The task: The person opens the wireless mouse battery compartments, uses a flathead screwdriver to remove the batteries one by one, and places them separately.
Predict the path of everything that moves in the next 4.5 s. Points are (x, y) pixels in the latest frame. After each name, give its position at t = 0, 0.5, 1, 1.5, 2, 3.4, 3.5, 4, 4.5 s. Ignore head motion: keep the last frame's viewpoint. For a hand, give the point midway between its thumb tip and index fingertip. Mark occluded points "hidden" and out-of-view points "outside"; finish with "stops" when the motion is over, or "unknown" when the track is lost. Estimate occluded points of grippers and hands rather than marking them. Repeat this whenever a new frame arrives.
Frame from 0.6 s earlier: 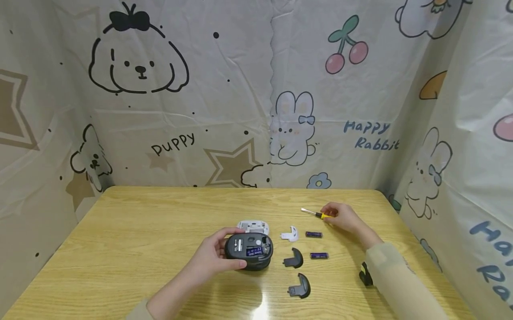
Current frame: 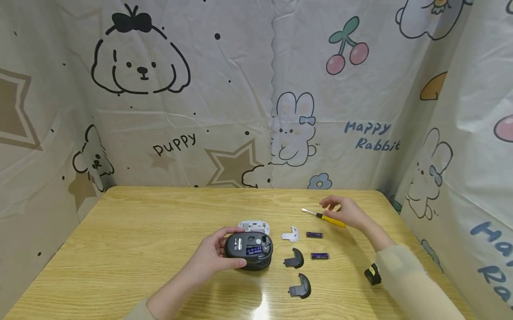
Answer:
purple AA battery: (255, 251) (255, 249) (256, 248) (257, 248) (257, 246) (262, 250) (262, 250) (264, 251) (272, 247)
right hand: (320, 207) (318, 202) (316, 199) (306, 207) (291, 222) (268, 248) (268, 248) (269, 247) (279, 243)

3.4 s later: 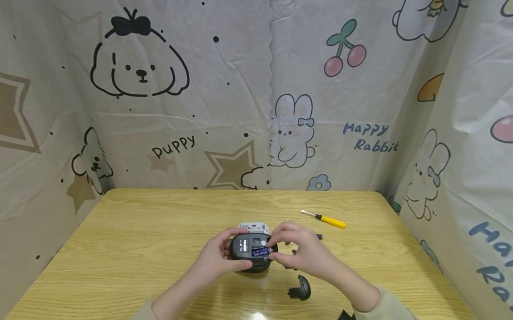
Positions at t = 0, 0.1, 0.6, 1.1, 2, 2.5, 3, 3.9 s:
black wireless mouse: (252, 249) (253, 249) (253, 250) (252, 250) (247, 269) (247, 281) (250, 289) (251, 289)
purple AA battery: (261, 252) (261, 252) (263, 253) (271, 249) (310, 254) (320, 259) (323, 270) (323, 280)
left hand: (251, 243) (251, 243) (251, 245) (250, 246) (244, 267) (244, 279) (247, 289) (249, 288)
right hand: (267, 250) (267, 250) (269, 249) (278, 245) (314, 250) (324, 256) (327, 265) (326, 277)

